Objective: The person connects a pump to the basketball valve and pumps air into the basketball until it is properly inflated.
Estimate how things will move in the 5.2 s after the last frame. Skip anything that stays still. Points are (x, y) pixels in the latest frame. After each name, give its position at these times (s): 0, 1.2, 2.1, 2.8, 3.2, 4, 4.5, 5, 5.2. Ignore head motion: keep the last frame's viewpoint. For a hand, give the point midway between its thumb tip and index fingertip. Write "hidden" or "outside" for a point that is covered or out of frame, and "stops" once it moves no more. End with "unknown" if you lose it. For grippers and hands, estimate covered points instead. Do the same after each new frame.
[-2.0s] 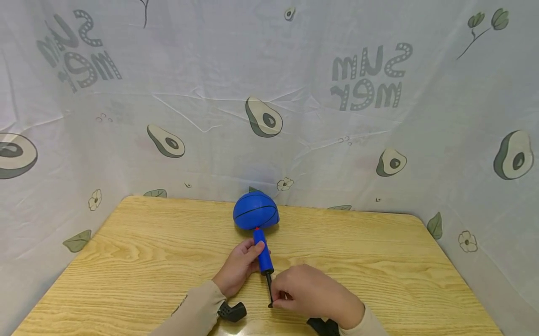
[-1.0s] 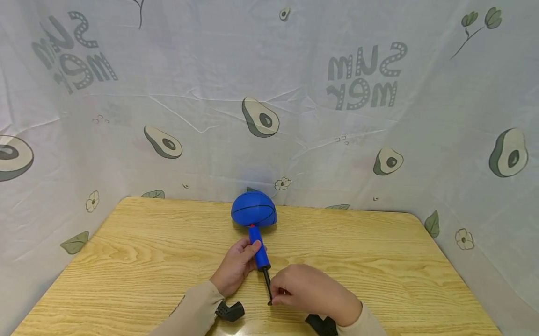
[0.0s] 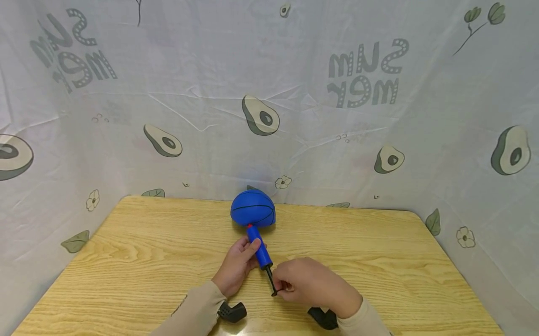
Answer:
right hand: (285, 293) (279, 287) (281, 312) (280, 299) (278, 286) (280, 321) (279, 310) (278, 281) (278, 284)

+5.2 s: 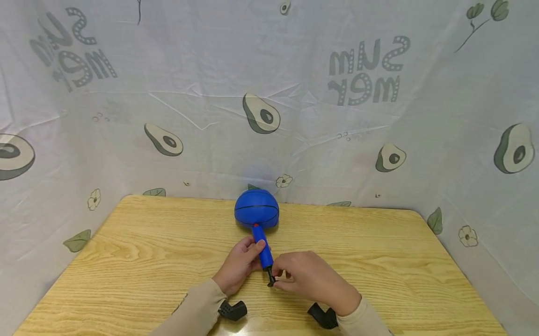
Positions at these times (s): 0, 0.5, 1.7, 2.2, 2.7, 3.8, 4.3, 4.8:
right hand: (279, 283) (284, 306) (278, 284) (280, 301) (281, 324) (280, 286) (286, 311) (286, 322)

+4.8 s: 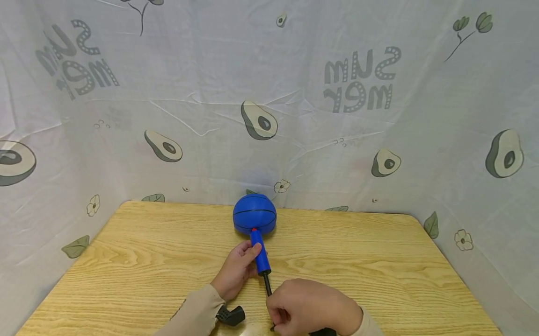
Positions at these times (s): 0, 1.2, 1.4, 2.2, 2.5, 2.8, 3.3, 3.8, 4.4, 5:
right hand: (284, 326) (278, 299) (279, 311) (280, 322) (279, 305) (277, 291) (281, 305) (285, 324) (280, 301) (281, 305)

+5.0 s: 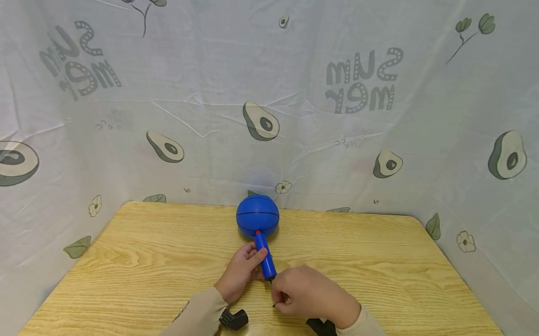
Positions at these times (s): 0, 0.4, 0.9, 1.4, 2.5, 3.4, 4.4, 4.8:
right hand: (283, 306) (287, 320) (287, 313) (282, 291) (286, 318) (283, 294) (284, 317) (281, 301)

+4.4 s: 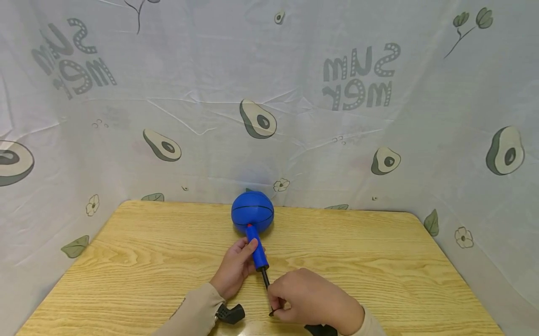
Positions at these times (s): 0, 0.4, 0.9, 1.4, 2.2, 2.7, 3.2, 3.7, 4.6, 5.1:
right hand: (282, 314) (279, 299) (279, 294) (279, 318) (278, 300) (282, 297) (281, 322) (280, 326) (278, 299) (278, 325)

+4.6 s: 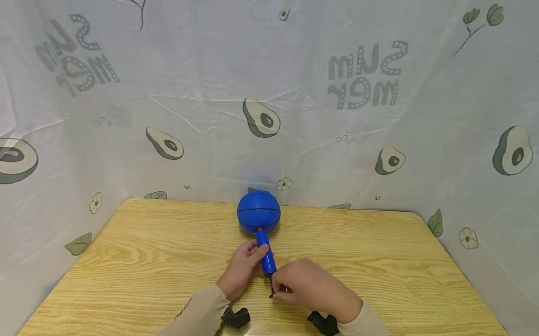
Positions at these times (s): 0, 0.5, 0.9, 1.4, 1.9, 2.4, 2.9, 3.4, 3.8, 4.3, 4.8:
right hand: (281, 298) (281, 325) (283, 331) (280, 303) (279, 299) (279, 324) (281, 324) (279, 293) (279, 297) (280, 323) (281, 316)

